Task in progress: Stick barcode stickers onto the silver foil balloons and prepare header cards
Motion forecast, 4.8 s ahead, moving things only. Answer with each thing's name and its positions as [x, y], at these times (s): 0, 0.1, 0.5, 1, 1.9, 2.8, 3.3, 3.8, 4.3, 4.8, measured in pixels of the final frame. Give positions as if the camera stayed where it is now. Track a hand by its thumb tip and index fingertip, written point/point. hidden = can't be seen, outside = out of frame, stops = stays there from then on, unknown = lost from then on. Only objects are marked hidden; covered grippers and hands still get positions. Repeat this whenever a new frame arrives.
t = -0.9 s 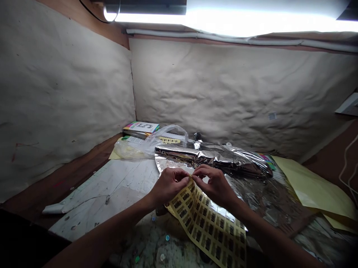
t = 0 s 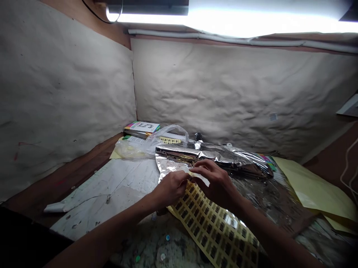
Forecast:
yellow barcode sticker sheet: [211, 226] [212, 226] [183, 207] [149, 243] [144, 246] [154, 253] [156, 247] [165, 236] [171, 238] [164, 239]
silver foil balloon: [235, 190] [235, 190] [235, 190] [235, 190] [235, 190] [218, 190] [211, 176] [197, 145] [199, 148] [208, 150]
small barcode sticker: [190, 173] [190, 176] [213, 175] [206, 210] [206, 213] hidden hidden hidden hidden hidden
left hand: [186, 181]/[190, 187] [187, 183]/[193, 188] [170, 172]/[175, 169] [181, 191]/[184, 195] [186, 201]/[189, 203] [193, 223]/[212, 203] [192, 230]/[206, 222] [192, 234]/[202, 227] [190, 229]/[192, 228] [191, 231]/[194, 231]
right hand: [195, 177]/[190, 173] [195, 178]/[191, 177] [215, 180]/[216, 182] [209, 213]/[213, 216] [219, 228]/[211, 221] [217, 207]/[220, 208] [221, 174]/[221, 180] [206, 130]/[209, 130] [215, 161]/[210, 155] [250, 159]/[247, 152]

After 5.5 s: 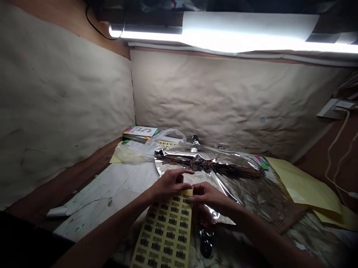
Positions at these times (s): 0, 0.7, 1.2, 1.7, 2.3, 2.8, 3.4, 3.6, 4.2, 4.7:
yellow barcode sticker sheet: [166, 234] [168, 230] [167, 233] [167, 236] [173, 240] [160, 242] [152, 246] [151, 247] [147, 248] [153, 248]
small barcode sticker: hidden hidden [191, 183] [190, 186] [188, 188] [207, 198] [204, 210] [203, 212] [204, 213] hidden
left hand: [192, 186]/[195, 174] [191, 187]/[191, 184] [189, 188]/[189, 187] [189, 188]/[187, 190] [191, 191]/[189, 196] [186, 200]/[183, 200] [185, 212]/[182, 210] [184, 213]/[181, 211] [182, 224]/[184, 219] [183, 233]/[182, 226]
right hand: [191, 198]/[186, 196] [196, 185]/[196, 187] [194, 187]/[191, 184] [191, 188]/[190, 188] [194, 188]/[189, 189] [210, 199]/[209, 198] [208, 212]/[205, 211] [207, 214]/[204, 213] [217, 227]/[209, 223] [218, 221]/[211, 220]

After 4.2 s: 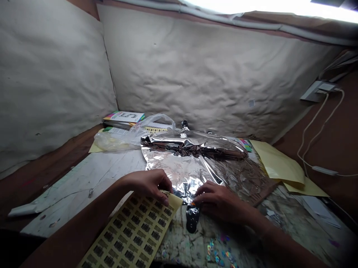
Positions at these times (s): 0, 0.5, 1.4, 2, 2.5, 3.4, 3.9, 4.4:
yellow barcode sticker sheet: [131, 234] [138, 234] [149, 233] [150, 233] [149, 230] [160, 214] [172, 212] [169, 218]
silver foil balloon: [192, 172] [192, 172] [193, 168] [192, 166] [192, 145] [196, 141] [211, 151] [211, 151]
small barcode sticker: hidden hidden hidden hidden hidden hidden [187, 172] [181, 176]
left hand: [168, 208]/[171, 202] [169, 216]/[170, 209] [175, 217]/[181, 213] [177, 218]/[181, 215] [176, 221]/[180, 217] [179, 190]/[179, 184] [178, 179]/[176, 174] [179, 186]/[177, 178]
right hand: [203, 206]/[196, 203] [204, 201]/[197, 200] [198, 184]/[201, 184] [201, 178]/[204, 178] [198, 130]/[206, 134] [188, 135]/[185, 142] [187, 172]/[185, 167] [184, 177]/[184, 178]

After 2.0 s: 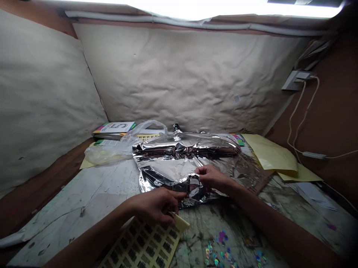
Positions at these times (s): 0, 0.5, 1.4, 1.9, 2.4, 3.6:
yellow barcode sticker sheet: [143, 246] [143, 242] [152, 223] [165, 219] [163, 226] [137, 244]
silver foil balloon: [185, 168] [184, 147] [186, 144] [198, 152] stops
small barcode sticker: hidden hidden hidden [179, 176] [172, 181] [187, 191]
left hand: [171, 225]/[175, 221] [170, 229]/[174, 223] [170, 196]/[170, 190] [170, 184]/[168, 179] [171, 191]/[169, 183] [155, 201]/[163, 186]
right hand: [193, 180]/[196, 179] [187, 132]/[195, 135] [176, 138]/[176, 146] [178, 176]/[176, 172] [175, 181]/[175, 183] [193, 195]/[189, 191]

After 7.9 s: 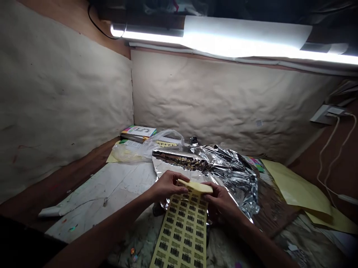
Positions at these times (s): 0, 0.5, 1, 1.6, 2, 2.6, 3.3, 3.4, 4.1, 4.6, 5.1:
yellow barcode sticker sheet: [183, 231] [190, 237] [190, 239] [191, 239] [189, 237] [160, 249] [157, 251] [157, 251] [157, 250] [160, 248] [166, 246]
silver foil balloon: [196, 179] [196, 179] [196, 179] [196, 179] [196, 179] [196, 179] [196, 179] [196, 179] [196, 179] [202, 184] [200, 177]
small barcode sticker: hidden hidden hidden [197, 193] [196, 196] [204, 211] [200, 213] [199, 213] [200, 215] hidden hidden
left hand: [190, 193]/[191, 182] [195, 196]/[195, 195] [197, 194]/[197, 197] [198, 193]/[188, 203] [193, 183]/[188, 193] [190, 218]/[187, 219] [191, 217]/[182, 217] [191, 217]/[182, 217] [187, 214]/[185, 217] [193, 214]/[191, 215] [198, 232]/[192, 230]
right hand: [202, 194]/[199, 184] [201, 194]/[197, 192] [200, 194]/[198, 192] [202, 193]/[201, 194] [203, 197]/[201, 200] [207, 214]/[209, 213] [204, 214]/[203, 212] [204, 213]/[202, 211] [211, 219]/[206, 222] [210, 203]/[213, 205] [213, 179]/[215, 183]

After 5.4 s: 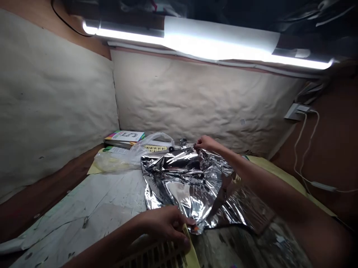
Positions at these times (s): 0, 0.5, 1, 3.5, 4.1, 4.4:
yellow barcode sticker sheet: [159, 255] [185, 230] [169, 233] outside outside outside
silver foil balloon: [187, 161] [187, 157] [201, 164] stops
small barcode sticker: hidden hidden [178, 186] [198, 218] [196, 221] [196, 221]
left hand: [189, 249]/[196, 233] [184, 251]/[188, 239] [179, 188]/[178, 192] [185, 253]/[175, 258] [186, 251]/[171, 257] [184, 249]/[166, 250]
right hand: [194, 148]/[198, 149] [183, 147]/[185, 145] [179, 188]/[177, 185] [200, 216]/[203, 217] [198, 222]/[200, 224] [211, 223]/[201, 217]

